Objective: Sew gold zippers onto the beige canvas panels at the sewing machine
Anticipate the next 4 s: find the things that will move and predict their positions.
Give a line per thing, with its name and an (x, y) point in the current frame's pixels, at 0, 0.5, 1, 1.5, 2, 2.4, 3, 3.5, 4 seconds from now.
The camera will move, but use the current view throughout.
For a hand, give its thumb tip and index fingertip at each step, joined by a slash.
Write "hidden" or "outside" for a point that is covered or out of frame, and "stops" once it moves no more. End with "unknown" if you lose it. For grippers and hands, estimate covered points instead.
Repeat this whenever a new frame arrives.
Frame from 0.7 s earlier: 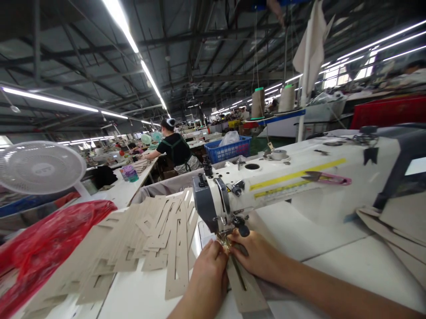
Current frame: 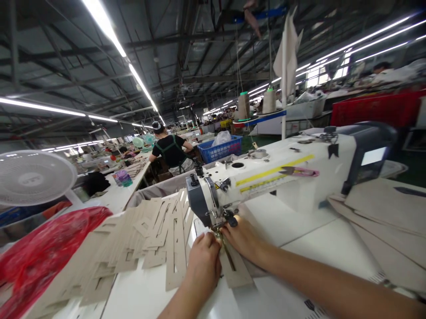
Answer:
beige canvas panel with gold zipper and slotted trim: (240, 248) (244, 243) (241, 237) (240, 234) (245, 233) (243, 224) (242, 224) (240, 223) (238, 220)
left hand: (213, 255)/(223, 249) (219, 266)/(231, 255) (216, 257)/(228, 247) (220, 260)/(225, 257) (219, 254)/(227, 253) (210, 242)/(219, 242) (222, 246)/(226, 247) (218, 243)/(221, 245) (215, 242)/(221, 243)
right hand: (223, 225)/(221, 230) (245, 305)/(228, 256) (241, 273)/(221, 247) (234, 258)/(230, 262) (234, 252)/(223, 251) (229, 241)/(219, 240) (230, 241)/(219, 242) (226, 238)/(219, 242) (226, 235)/(216, 240)

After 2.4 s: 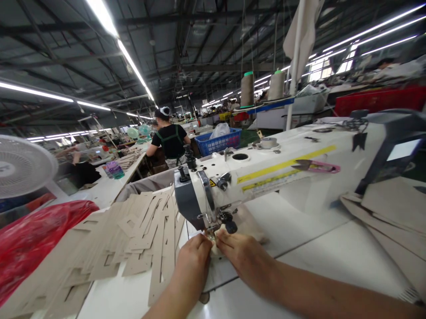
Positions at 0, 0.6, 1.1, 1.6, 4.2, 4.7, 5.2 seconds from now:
beige canvas panel with gold zipper and slotted trim: (241, 227) (240, 227) (238, 225) (236, 222) (261, 264) (263, 265) (255, 256)
left hand: (202, 247)/(213, 247) (216, 253)/(221, 254) (212, 248)/(216, 250) (208, 246)/(216, 248) (208, 262)/(213, 247) (210, 251)/(217, 251) (210, 247)/(215, 249)

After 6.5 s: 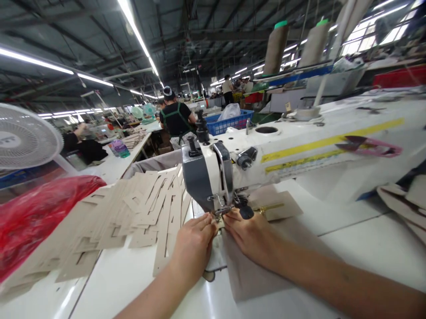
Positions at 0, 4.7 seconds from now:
beige canvas panel with gold zipper: (407, 202) (282, 311)
left hand: (214, 227)/(220, 228) outside

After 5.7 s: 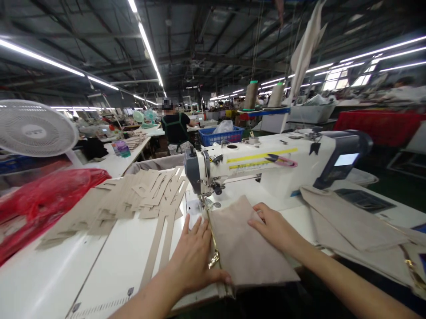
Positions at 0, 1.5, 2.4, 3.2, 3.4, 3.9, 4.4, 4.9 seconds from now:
beige canvas panel with gold zipper: (246, 244) (240, 243) (240, 244) (239, 244) (237, 240) (237, 235) (237, 237) (234, 228)
beige slotted trim strip: (163, 235) (151, 267) (170, 279) (218, 238) (219, 233) (221, 227) (222, 229) (213, 226)
left hand: (238, 285)/(220, 227) (185, 276)/(180, 230) (152, 267)/(170, 251) (205, 233)/(216, 225) (205, 233)/(214, 225) (205, 241)/(211, 228) (205, 236)/(213, 224) (204, 220)/(212, 217)
right hand: (254, 218)/(252, 212) (221, 241)/(210, 234) (220, 232)/(214, 219) (223, 236)/(210, 221) (216, 232)/(206, 217) (215, 232)/(207, 215) (215, 242)/(211, 217) (220, 229)/(206, 211)

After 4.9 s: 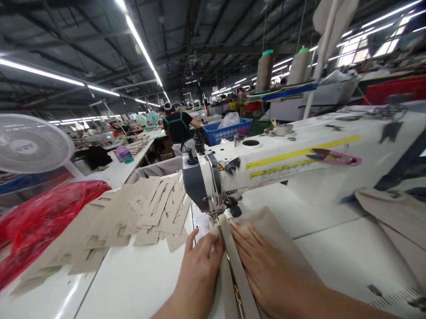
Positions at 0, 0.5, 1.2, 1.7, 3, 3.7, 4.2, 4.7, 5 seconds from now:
beige canvas panel with gold zipper: (263, 264) (257, 246) (257, 250) (251, 240) (244, 224) (246, 221) (251, 222) (250, 223) (252, 231)
beige slotted trim strip: (233, 276) (229, 259) (230, 260) (227, 252) (221, 234) (222, 231) (224, 226) (223, 230) (220, 238)
left hand: (217, 251)/(228, 244) (215, 243)/(224, 235) (214, 242)/(226, 235) (214, 238)/(224, 233) (211, 242)/(223, 237) (228, 270)/(230, 270) (231, 270)/(228, 278) (229, 274)/(229, 279) (215, 270)/(219, 256)
right hand: (242, 263)/(219, 236) (240, 255)/(219, 228) (239, 255)/(218, 229) (231, 247)/(216, 224) unknown

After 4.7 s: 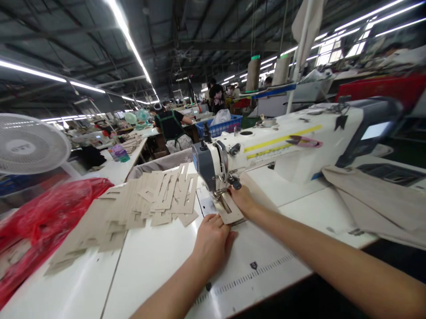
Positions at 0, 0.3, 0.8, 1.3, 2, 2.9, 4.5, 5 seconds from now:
beige canvas panel with gold zipper: (246, 197) (249, 200) (248, 192) (243, 189) (242, 187) (242, 185) hidden (264, 214)
beige slotted trim strip: (226, 205) (225, 209) (226, 202) (225, 199) (221, 200) (218, 199) hidden (244, 194)
left hand: (234, 232)/(234, 236) (223, 231)/(225, 220) (223, 223)/(232, 217) (221, 213)/(227, 210) (221, 208)/(223, 207) (216, 205)/(219, 207) unknown
right hand: (225, 190)/(225, 194) (237, 225)/(231, 225) (238, 225)/(231, 223) (234, 209)/(228, 209) (226, 202)/(221, 207) (224, 200)/(220, 206) unknown

